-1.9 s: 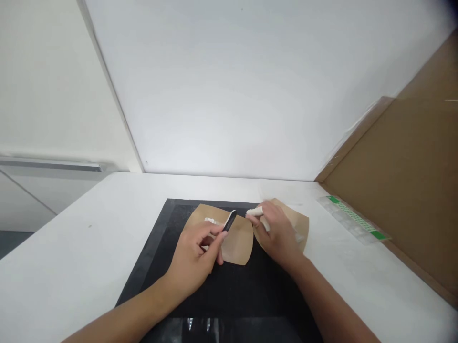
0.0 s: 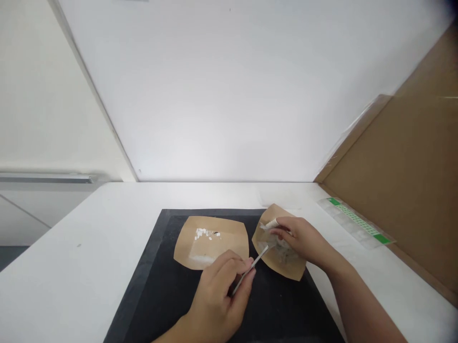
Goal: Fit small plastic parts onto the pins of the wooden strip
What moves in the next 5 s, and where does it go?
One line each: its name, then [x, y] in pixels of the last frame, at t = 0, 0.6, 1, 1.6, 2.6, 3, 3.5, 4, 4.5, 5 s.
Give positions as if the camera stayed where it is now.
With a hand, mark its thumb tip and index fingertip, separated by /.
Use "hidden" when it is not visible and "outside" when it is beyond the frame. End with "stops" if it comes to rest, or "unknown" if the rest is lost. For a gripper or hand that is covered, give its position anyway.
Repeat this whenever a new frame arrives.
black nail file: [248, 272] [247, 271] [248, 270] [234, 249] [230, 249] [226, 256] [224, 253] [213, 237] [213, 237] [219, 239]
brown paper tray of clear nail tips: [279, 244] [287, 236] stops
small clear nail tip: hidden hidden hidden [259, 227] [243, 244] [241, 241] [238, 238] [228, 229] [228, 229] [233, 235]
left hand: [248, 274]/[255, 275] [248, 274]/[255, 272] [248, 274]/[255, 274] [238, 252]/[240, 248] [240, 247]/[241, 242] [238, 242]/[235, 238] [232, 239]/[231, 236] [223, 234]/[225, 230] [223, 234]/[225, 230] [227, 238]/[230, 233]
right hand: [272, 228]/[276, 236] [276, 225]/[282, 234] [273, 223]/[280, 228] [263, 230]/[261, 226] [246, 252]/[247, 242] [246, 244]/[246, 237] [250, 241]/[251, 238] [258, 231]/[259, 229] [279, 218]/[280, 216] [272, 217]/[270, 219]

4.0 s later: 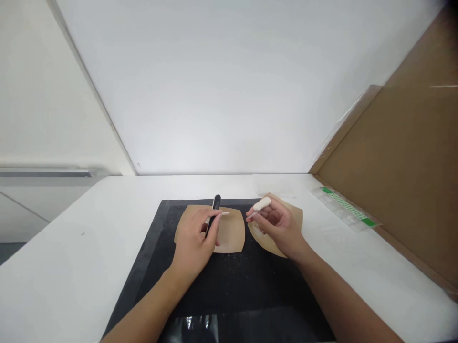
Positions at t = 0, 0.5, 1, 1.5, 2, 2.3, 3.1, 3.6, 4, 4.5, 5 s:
black nail file: [211, 221] [211, 221] [216, 223] [222, 229] [226, 234] [227, 231] stops
small clear nail tip: [225, 213] [225, 213] [230, 218] [237, 224] [237, 227] [238, 225] [234, 227] [235, 226] [233, 230] [232, 228] hidden
left hand: [220, 217]/[223, 215] [220, 217]/[223, 215] [225, 221]/[227, 217] [231, 226]/[232, 225] [236, 228]/[234, 228] [234, 229]/[232, 212] [235, 227]/[234, 224] [236, 230]/[238, 225] [234, 230]/[239, 228] [232, 230]/[237, 230] [234, 232]/[238, 226]
right hand: [253, 213]/[254, 212] [273, 201]/[274, 200] [266, 201]/[265, 204] [265, 204]/[267, 208] [237, 229]/[240, 229] [241, 224]/[245, 228] [242, 224]/[250, 236] [241, 222]/[246, 233] [241, 222]/[245, 235] [241, 221]/[246, 233] [279, 196]/[284, 201]

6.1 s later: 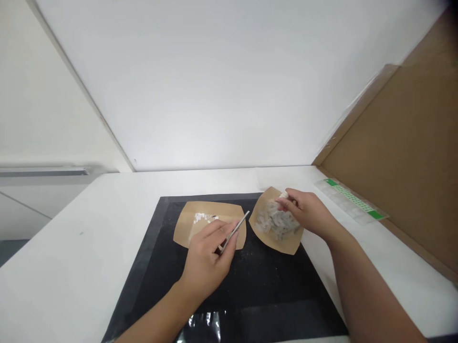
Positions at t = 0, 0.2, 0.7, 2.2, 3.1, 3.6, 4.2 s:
right hand: [276, 198]/[285, 208] [279, 197]/[280, 210] [278, 239]/[285, 220] [279, 204]/[300, 210] [281, 202]/[302, 208] stops

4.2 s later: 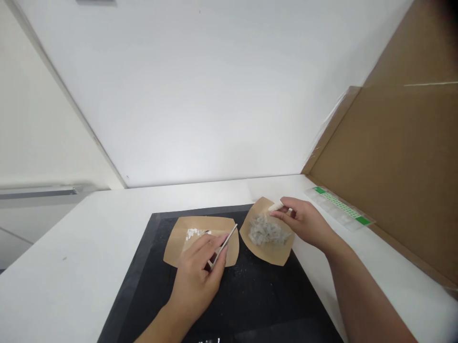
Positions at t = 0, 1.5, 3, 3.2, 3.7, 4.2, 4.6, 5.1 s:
black nail file: [223, 247] [223, 248] [221, 241] [221, 241] [215, 241] [213, 237] stops
small clear nail tip: hidden hidden [236, 226] [234, 228] [224, 234] [226, 238] [225, 235] [229, 234]
left hand: [224, 250]/[233, 235] [224, 250]/[232, 234] [228, 242]/[228, 233] [227, 242]/[228, 232] [220, 241]/[222, 224] [220, 241]/[228, 233] stops
right hand: [270, 210]/[288, 219] [264, 214]/[279, 216] [241, 227]/[241, 225] [238, 228]/[238, 227] [231, 230]/[235, 222] [228, 234]/[231, 230] [230, 230]/[231, 232] [231, 228]/[232, 230]

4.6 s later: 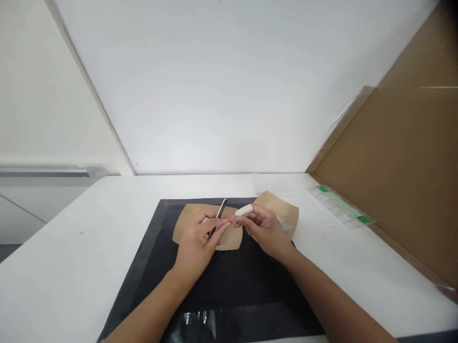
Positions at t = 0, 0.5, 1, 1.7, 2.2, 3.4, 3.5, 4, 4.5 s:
black nail file: [217, 220] [220, 221] [221, 226] [220, 236] [220, 237] [222, 227] stops
brown paper tray of clear nail tips: [278, 217] [278, 217] [278, 217] [278, 217] [278, 217] [278, 217] [278, 217] [268, 224] [257, 232]
brown paper tray with white bits: [208, 226] [208, 226] [208, 226] [208, 226] [208, 226] [208, 226] [208, 226] [208, 226] [196, 224]
left hand: [227, 224]/[231, 221] [227, 225]/[233, 221] [234, 228]/[235, 227] [234, 228]/[235, 231] [234, 226]/[234, 230] [231, 225]/[230, 236] stops
right hand: [237, 217]/[236, 219] [238, 215]/[238, 217] [236, 220]/[237, 220] [238, 226]/[239, 224] [240, 228]/[242, 221] [272, 201]/[277, 213] [270, 209]/[278, 213] [256, 236]/[260, 222] [250, 243]/[251, 233]

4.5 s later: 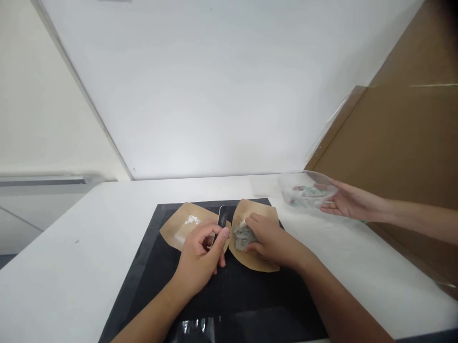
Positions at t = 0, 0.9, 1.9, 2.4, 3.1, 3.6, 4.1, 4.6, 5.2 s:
black nail file: [220, 230] [217, 229] [201, 217] [189, 212] [159, 239] [151, 244] [191, 223] [191, 229] [194, 227]
left hand: [228, 230]/[227, 242] [227, 230]/[226, 243] [211, 216]/[210, 227] [198, 208]/[197, 215] [157, 223]/[143, 212] [147, 231]/[139, 222] [197, 205]/[193, 194] [198, 212]/[194, 202] [201, 216]/[196, 205]
right hand: [249, 246]/[249, 236] [261, 267]/[261, 279] [242, 310]/[235, 317] [244, 299]/[238, 307] [333, 256]/[303, 229] [332, 265]/[308, 232] [255, 246]/[256, 236] [259, 231]/[251, 233] [261, 225]/[256, 228]

